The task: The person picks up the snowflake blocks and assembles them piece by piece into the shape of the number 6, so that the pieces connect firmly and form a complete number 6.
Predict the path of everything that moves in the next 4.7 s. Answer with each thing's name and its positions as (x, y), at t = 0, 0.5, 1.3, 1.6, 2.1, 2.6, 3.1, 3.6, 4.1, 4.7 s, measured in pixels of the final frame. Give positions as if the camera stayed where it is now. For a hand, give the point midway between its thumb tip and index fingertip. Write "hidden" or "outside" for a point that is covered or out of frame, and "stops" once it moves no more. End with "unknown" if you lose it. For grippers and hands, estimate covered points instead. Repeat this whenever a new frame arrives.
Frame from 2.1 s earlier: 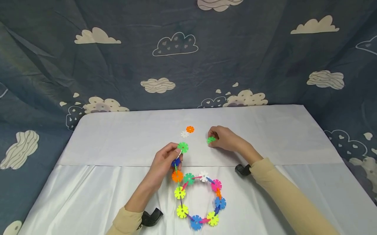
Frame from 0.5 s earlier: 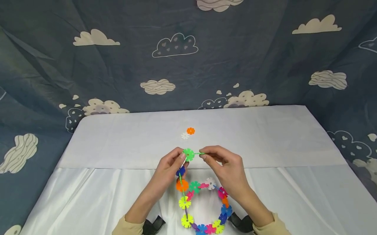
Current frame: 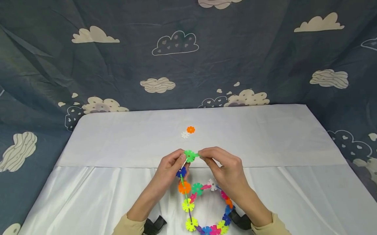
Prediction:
multicolored snowflake block assembly: (197, 189) (196, 188) (194, 188) (194, 188) (193, 187) (194, 187) (193, 187) (193, 187) (191, 180) (191, 178)
green snowflake block: (197, 155) (196, 155) (194, 155) (193, 155) (191, 154) (193, 154) (194, 154) (193, 156) (185, 151) (184, 149)
orange snowflake block: (191, 130) (191, 130) (191, 130) (190, 130) (192, 130) (210, 133) (212, 149) (203, 153) (193, 147) (192, 145)
left hand: (194, 159) (193, 159) (193, 160) (193, 159) (190, 157) (191, 158) (193, 158) (194, 159) (187, 153) (185, 152)
right hand: (206, 157) (203, 157) (201, 132) (198, 128) (198, 130) (213, 132) (218, 147) (210, 152) (206, 148) (198, 136)

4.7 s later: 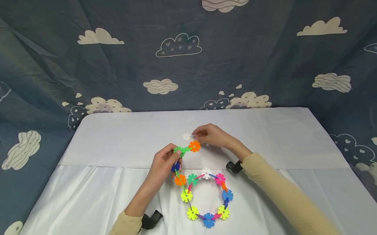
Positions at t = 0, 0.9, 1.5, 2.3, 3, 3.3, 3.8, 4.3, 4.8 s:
multicolored snowflake block assembly: (193, 180) (193, 180) (194, 183) (193, 186) (194, 188) (195, 189) (196, 183) (195, 179) (192, 174)
green snowflake block: (186, 150) (186, 150) (187, 151) (184, 155) (182, 157) (182, 158) (185, 151) (188, 147) (191, 144)
orange snowflake block: (194, 146) (194, 147) (195, 147) (192, 150) (190, 155) (189, 155) (194, 148) (195, 144) (198, 142)
white snowflake block: (187, 136) (191, 139) (207, 141) (202, 147) (197, 153) (196, 154) (201, 145) (202, 143) (206, 143)
right hand: (200, 138) (199, 139) (209, 140) (208, 148) (203, 153) (202, 154) (208, 146) (219, 171) (219, 178)

